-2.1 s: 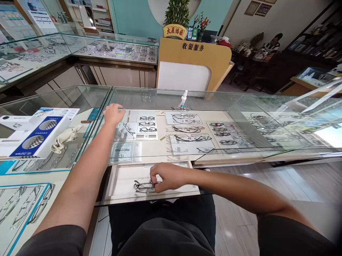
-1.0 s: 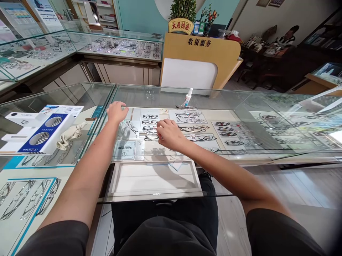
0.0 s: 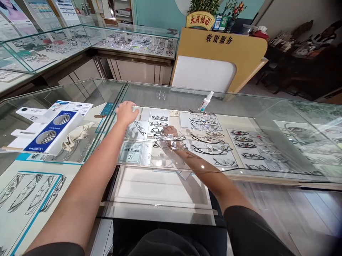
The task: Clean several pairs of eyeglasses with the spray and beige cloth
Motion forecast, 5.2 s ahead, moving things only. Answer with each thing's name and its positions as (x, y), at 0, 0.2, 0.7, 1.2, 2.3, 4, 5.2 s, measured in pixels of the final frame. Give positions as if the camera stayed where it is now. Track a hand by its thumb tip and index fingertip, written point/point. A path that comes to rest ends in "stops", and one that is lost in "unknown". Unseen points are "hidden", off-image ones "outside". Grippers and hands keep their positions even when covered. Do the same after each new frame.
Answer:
black-framed eyeglasses: (157, 130) (157, 130) (155, 128) (160, 144) (165, 126) (170, 127) (170, 127)
dark brown-framed eyeglasses: (158, 124) (158, 124) (156, 123) (161, 139) (168, 123) (168, 118) (168, 118)

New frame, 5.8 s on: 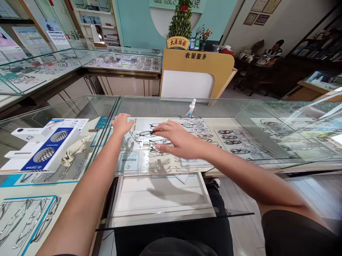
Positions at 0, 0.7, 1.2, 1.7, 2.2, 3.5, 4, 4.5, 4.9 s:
beige cleaning cloth: (76, 150) (76, 150) (76, 150) (76, 150) (76, 150) (76, 150) (76, 150) (101, 147) (128, 143)
black oval-framed eyeglasses: (146, 133) (158, 118) (160, 118) stops
thin rimless eyeglasses: (135, 137) (135, 137) (135, 137) (135, 137) (133, 138) (126, 133) (132, 134) stops
left hand: (132, 122)/(131, 118) (132, 122)/(131, 118) (132, 122)/(131, 118) (132, 122)/(131, 119) (132, 122)/(132, 119) (106, 107)/(108, 114) unknown
right hand: (154, 148)/(151, 140) (156, 123)/(159, 123) (151, 214)/(156, 213) unknown

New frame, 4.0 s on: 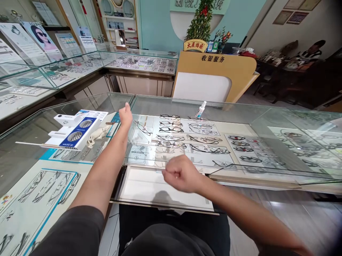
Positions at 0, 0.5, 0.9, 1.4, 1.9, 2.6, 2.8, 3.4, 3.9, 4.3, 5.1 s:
beige cleaning cloth: (97, 136) (118, 134) (140, 131) (177, 127) (186, 140) (181, 155) (185, 155) (200, 161) (218, 145) (192, 145) (205, 146)
right hand: (163, 169)/(179, 173) (275, 208)/(291, 237) (283, 218)/(299, 246) (221, 162)/(212, 164) (203, 143)/(196, 146) (201, 142)/(198, 154) (210, 135)/(203, 150) (224, 137)/(207, 146) (240, 155)/(251, 124) (218, 154)/(211, 151) (280, 144)/(301, 168)

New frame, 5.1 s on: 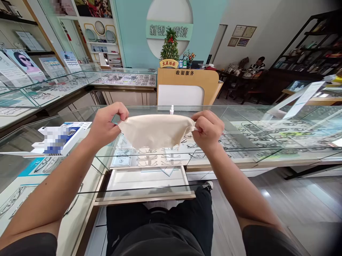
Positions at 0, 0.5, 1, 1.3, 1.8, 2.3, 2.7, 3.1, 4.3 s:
beige cleaning cloth: (157, 131) (156, 127) (154, 124) (154, 121) (157, 126) (151, 131) (141, 143) (132, 148) (114, 141)
left hand: (127, 121)/(121, 122) (133, 115)/(124, 108) (127, 108)/(120, 104) (121, 107)/(116, 103) (124, 109)/(112, 112) (111, 110)/(105, 114) (116, 126)/(108, 125) (116, 138)/(114, 136) (128, 130)/(130, 133)
right hand: (195, 122)/(201, 132) (189, 120)/(189, 125) (190, 118)/(184, 115) (192, 115)/(192, 118) (199, 116)/(194, 114) (199, 126)/(195, 126) (176, 137)/(175, 137) (155, 147)/(152, 146) (179, 138)/(176, 141)

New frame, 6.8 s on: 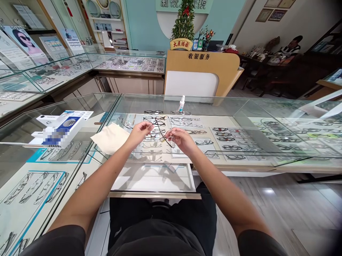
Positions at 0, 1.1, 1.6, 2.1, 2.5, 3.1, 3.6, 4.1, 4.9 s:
small white spray bottle: (182, 104) (182, 104) (180, 104) (172, 95) (144, 112) (148, 121) (147, 128) (149, 128) (109, 103)
thin dark-rimmed eyeglasses: (162, 132) (244, 111) (275, 101) (221, 96) (171, 100) (176, 119) (167, 128) (168, 128) (172, 122)
left hand: (157, 127)/(150, 129) (173, 109)/(172, 110) (186, 100)/(181, 99) (179, 87)/(176, 90) (155, 111)/(148, 108) (148, 113)/(153, 118) (148, 114)/(150, 131) (152, 119)/(151, 131) (116, 106)/(114, 105)
right hand: (170, 133)/(173, 135) (247, 102)/(244, 111) (278, 91)/(285, 96) (226, 86)/(225, 90) (169, 91)/(171, 96) (176, 117)/(177, 122) (163, 127)/(164, 131) (164, 126)/(164, 131) (172, 121)/(173, 124)

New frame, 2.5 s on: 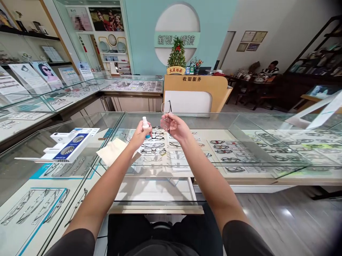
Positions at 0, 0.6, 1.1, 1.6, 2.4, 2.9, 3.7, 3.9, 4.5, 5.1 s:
beige cleaning cloth: (112, 151) (112, 151) (112, 151) (112, 151) (112, 151) (112, 151) (112, 151) (112, 151) (122, 158) (120, 157)
small white spray bottle: (146, 128) (149, 136) (148, 142) (150, 142) (116, 121) (97, 130) stops
thin dark-rimmed eyeglasses: (167, 118) (172, 133) (165, 141) (166, 141) (169, 136) stops
left hand: (155, 127)/(149, 125) (149, 129)/(153, 133) (149, 130)/(150, 144) (153, 134)/(151, 145) (121, 123)/(119, 122) (101, 134)/(99, 130) (125, 148)/(128, 147) (125, 147)/(129, 145) (123, 147)/(126, 146) (122, 147)/(120, 146)
right hand: (165, 112)/(167, 115) (172, 132)/(174, 136) (161, 141)/(163, 144) (162, 140)/(163, 144) (169, 135)/(170, 138) stops

